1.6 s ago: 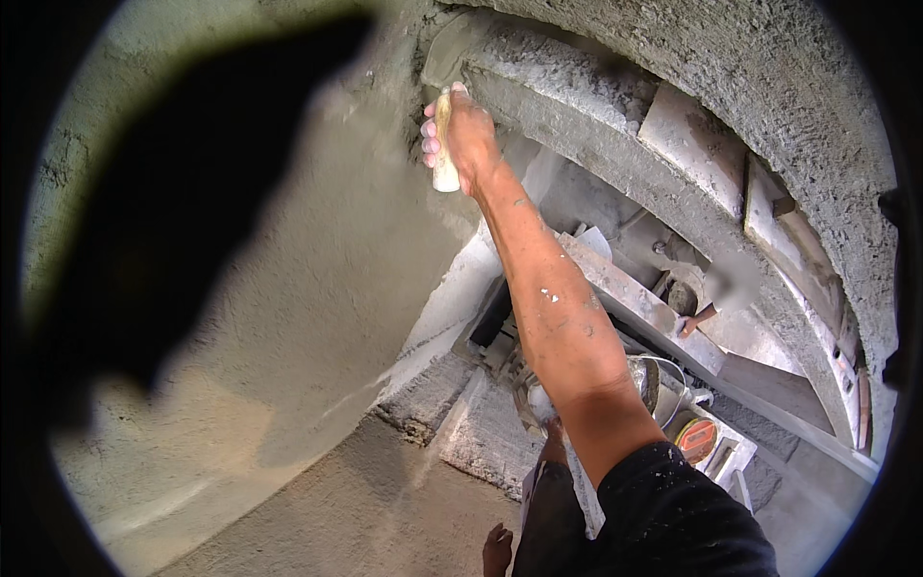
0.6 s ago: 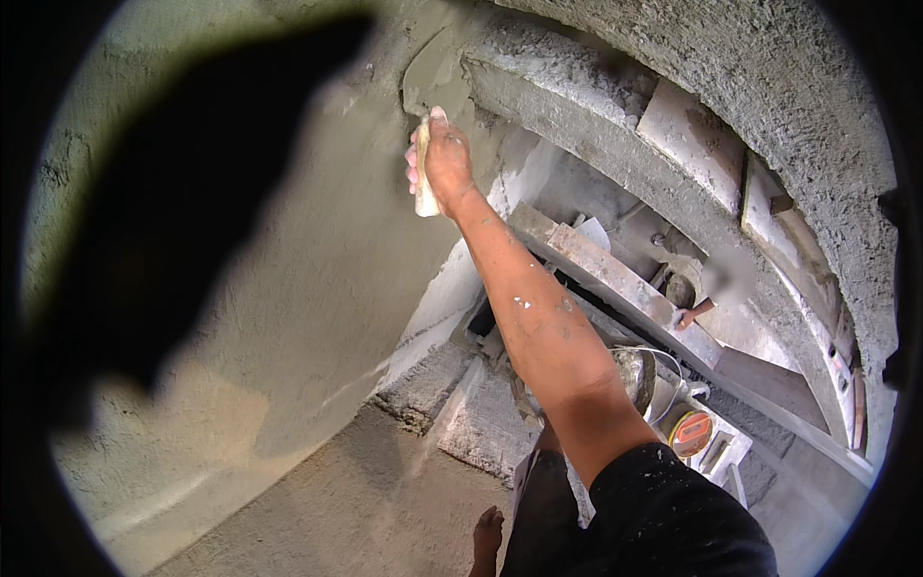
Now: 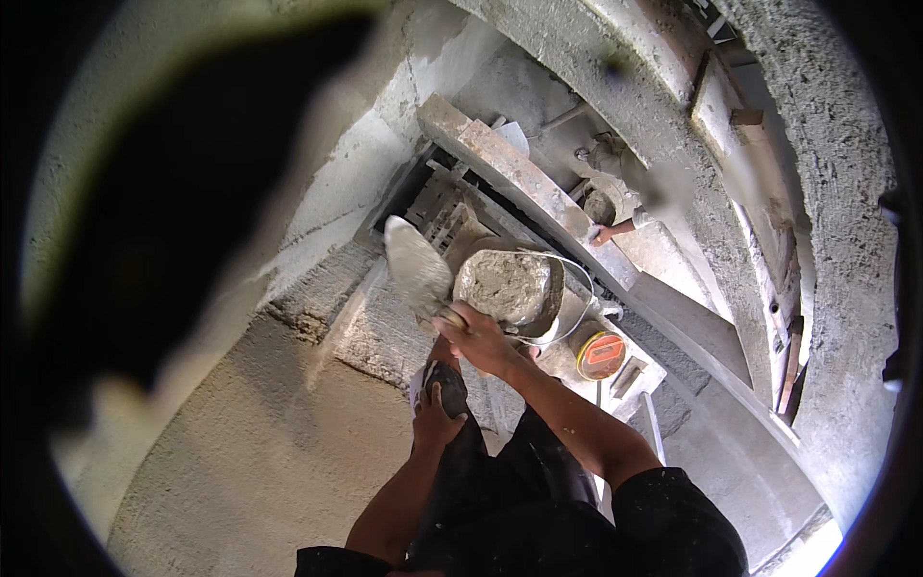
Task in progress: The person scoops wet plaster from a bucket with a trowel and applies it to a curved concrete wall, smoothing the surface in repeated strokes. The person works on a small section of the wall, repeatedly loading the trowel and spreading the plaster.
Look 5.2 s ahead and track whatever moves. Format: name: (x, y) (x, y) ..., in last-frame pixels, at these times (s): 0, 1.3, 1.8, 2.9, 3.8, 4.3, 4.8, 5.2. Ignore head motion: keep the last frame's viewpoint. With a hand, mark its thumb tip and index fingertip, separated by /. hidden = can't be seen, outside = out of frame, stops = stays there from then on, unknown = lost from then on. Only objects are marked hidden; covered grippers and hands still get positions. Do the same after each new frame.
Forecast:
trowel with cream handle: (433, 297) (502, 290) (532, 314) (504, 297) (314, 58) (305, 43) outside (226, 70)
left hand: (465, 415)/(434, 382) (488, 413)/(461, 385) (487, 414)/(460, 386) (474, 401)/(444, 376) (410, 440)/(400, 429) (392, 446)/(384, 438) (395, 448)/(391, 441) (381, 434)/(379, 426)
right hand: (438, 321)/(444, 321) (510, 306)/(513, 298) (531, 318)/(539, 315) (506, 319)/(500, 322) (279, 82)/(305, 70) (275, 55)/(280, 69) (218, 17)/(225, 21) (203, 104)/(214, 105)

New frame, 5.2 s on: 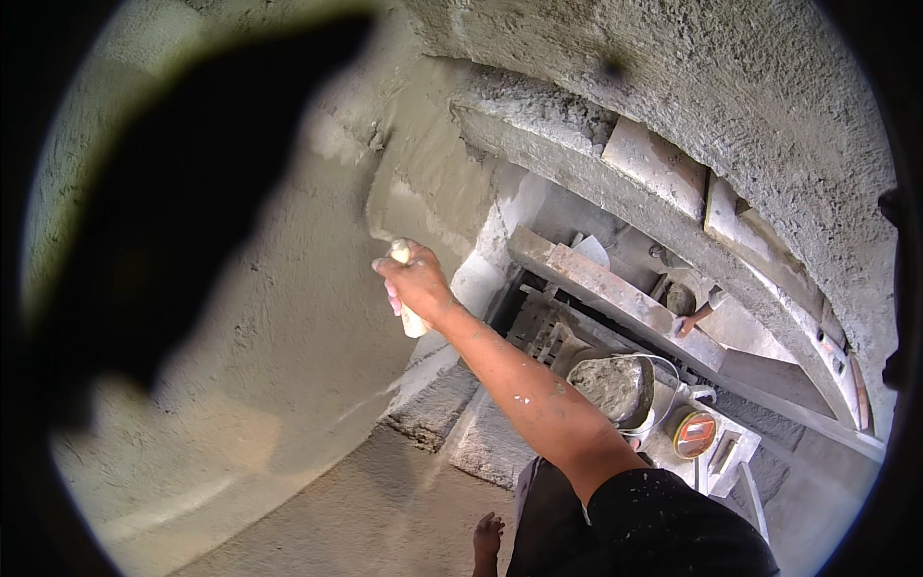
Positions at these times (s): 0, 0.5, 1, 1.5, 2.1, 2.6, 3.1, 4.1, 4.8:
trowel with cream handle: (395, 238) (418, 151) (415, 238) (442, 232) (422, 173) (458, 220) (418, 210) (426, 249) (364, 235)
left hand: (497, 520)/(495, 515) (499, 537)/(496, 532) (508, 505)/(502, 498) (502, 530)/(499, 526) (500, 529)/(499, 525) (502, 531)/(501, 527) (499, 527)/(499, 523) (501, 518)/(501, 513) (497, 515)/(495, 510)
right hand: (381, 261)/(389, 262) (389, 176)/(396, 179) (411, 262)/(427, 239) (428, 245)/(433, 244) (403, 199)/(409, 200) (443, 236)/(449, 235) (403, 235)/(408, 229) (408, 258)/(416, 260) (350, 271)/(360, 260)

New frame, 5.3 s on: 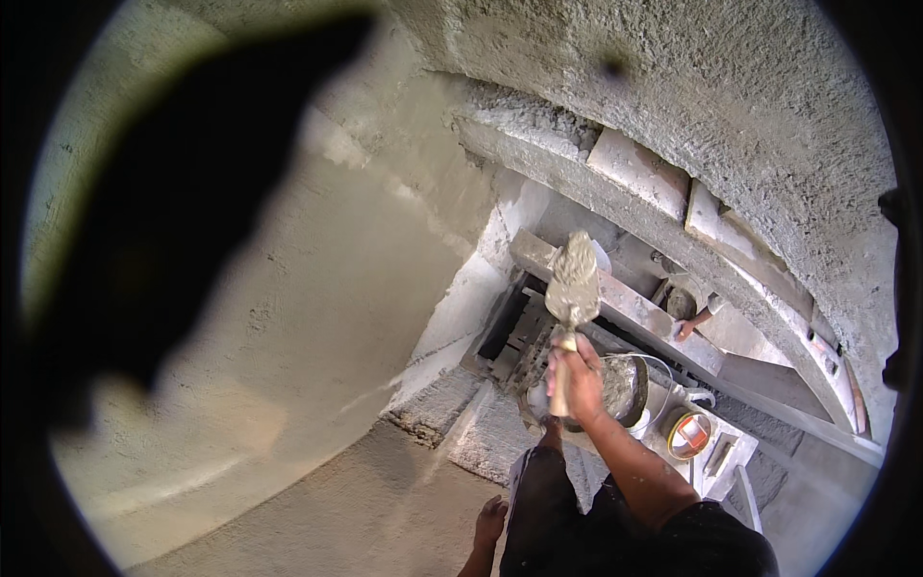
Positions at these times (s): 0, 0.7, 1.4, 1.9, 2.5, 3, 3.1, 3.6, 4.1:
trowel with cream handle: (570, 322) (615, 383) (465, 209) (479, 224) (468, 309) (640, 399) (639, 395) (598, 402) (613, 389)
left hand: (507, 503)/(498, 496) (573, 486)/(549, 468) (550, 483)/(536, 474) (564, 481)/(541, 465) (563, 483)/(541, 465) (577, 492)/(556, 471) (578, 495)/(557, 473) (581, 495)/(561, 473) (586, 494)/(565, 472)
right hand: (563, 353)/(556, 345) (609, 393)/(606, 397) (449, 213)/(457, 213) (481, 220)/(461, 234) (464, 292)/(463, 310) (635, 419)/(642, 410) (630, 414)/(635, 407) (605, 416)/(607, 406) (612, 400)/(617, 392)

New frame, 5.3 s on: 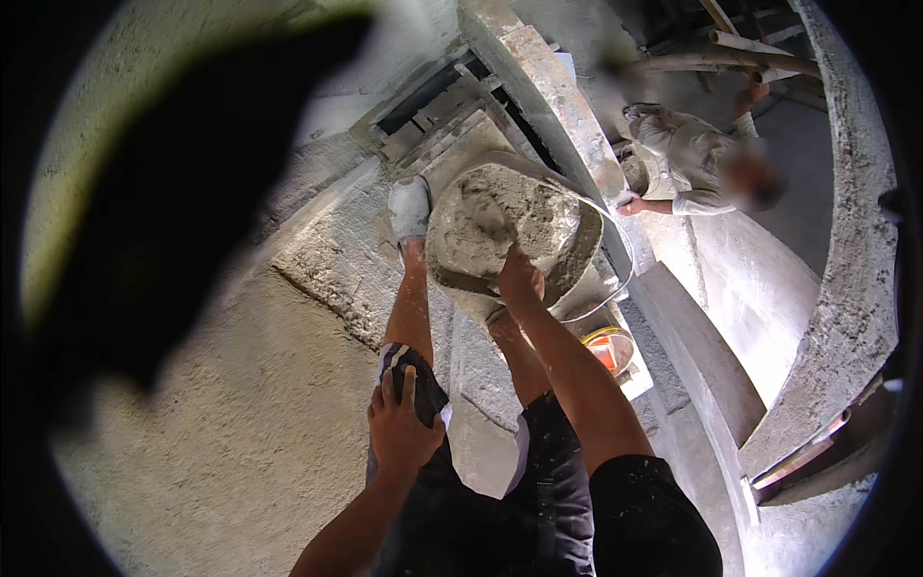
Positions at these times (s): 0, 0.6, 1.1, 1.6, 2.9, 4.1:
trowel with cream handle: (509, 241) (551, 280) (490, 265) (502, 265) outside (504, 247)
left hand: (435, 419)/(409, 370) (436, 419)/(407, 369) (438, 418)/(409, 368) (436, 417)/(408, 368) (405, 393)/(371, 337) (406, 411)/(380, 360)
right hand: (508, 268)/(514, 256) (538, 289)/(547, 290) (492, 284)/(504, 285) (505, 278)/(516, 280) outside (504, 269)/(513, 263)

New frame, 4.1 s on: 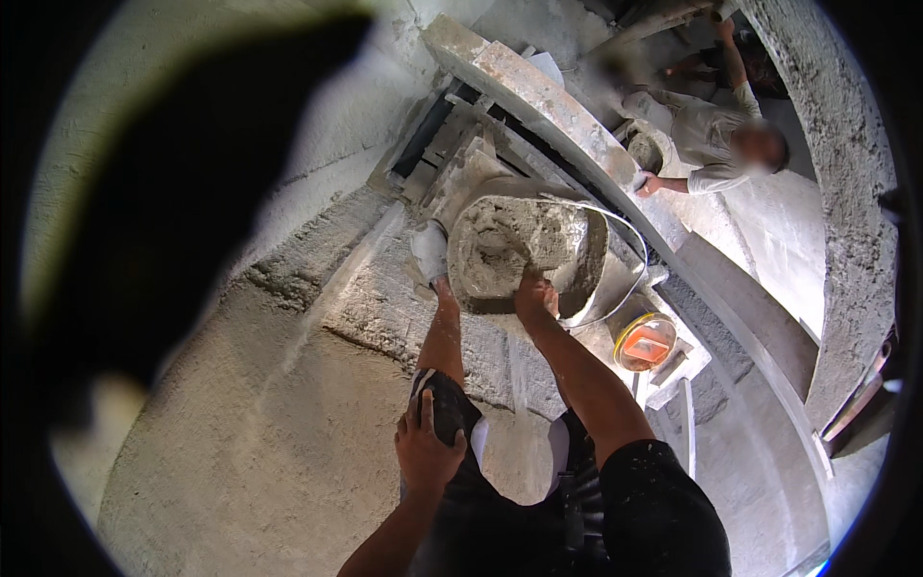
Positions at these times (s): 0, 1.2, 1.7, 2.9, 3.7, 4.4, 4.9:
trowel with cream handle: (526, 264) (513, 278) outside outside outside outside outside
left hand: (459, 433)/(427, 392) (453, 425)/(418, 382) (424, 410)/(387, 368) stops
right hand: (531, 285)/(539, 276) (497, 300)/(494, 296) outside unknown

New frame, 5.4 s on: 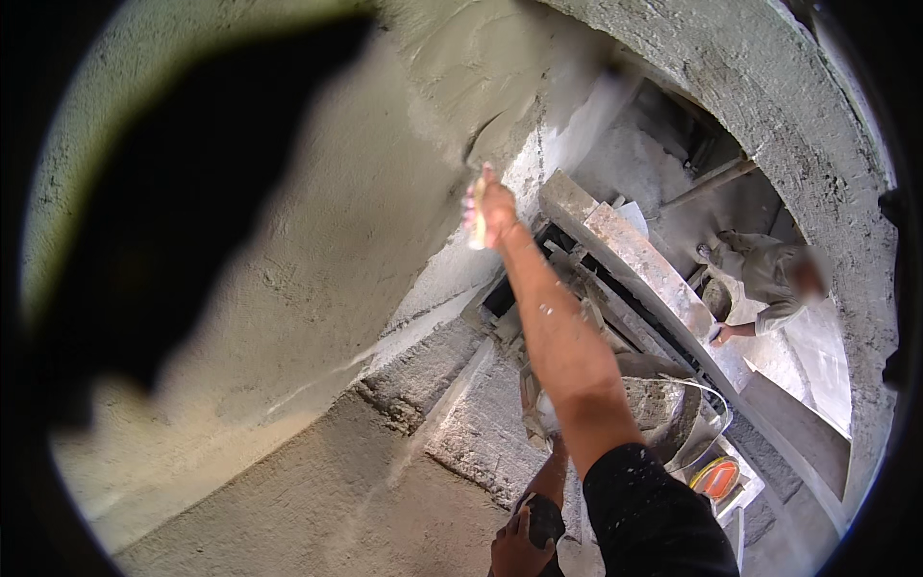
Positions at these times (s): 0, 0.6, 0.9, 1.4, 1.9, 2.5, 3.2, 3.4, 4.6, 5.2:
trowel with cream handle: (483, 170) (533, 380) (638, 450) (649, 425) (632, 419) (644, 437) (644, 442) (609, 427) (606, 493) (602, 505)
white plaster bucket with wire handle: (660, 415) (660, 415) (660, 415) (660, 415) (660, 415) (660, 415) (660, 415) (660, 415) (660, 415) (695, 437)
left hand: (555, 537)/(529, 504) (568, 542)/(544, 510) (574, 543)/(553, 515) (578, 553)/(558, 523) (587, 547)/(567, 523) (588, 547)/(570, 520) (580, 557)/(564, 527) (580, 559)/(564, 528) (604, 528)/(600, 523) (591, 545)/(585, 536)
right hand: (489, 163)/(471, 190) (533, 404)/(539, 404) (634, 467)/(637, 450) (640, 444)/(646, 437) (633, 439)/(640, 418) (639, 452)/(646, 444) (626, 451)/(630, 450) (606, 441)/(606, 444) (693, 440)/(692, 434) (686, 484)/(687, 475)

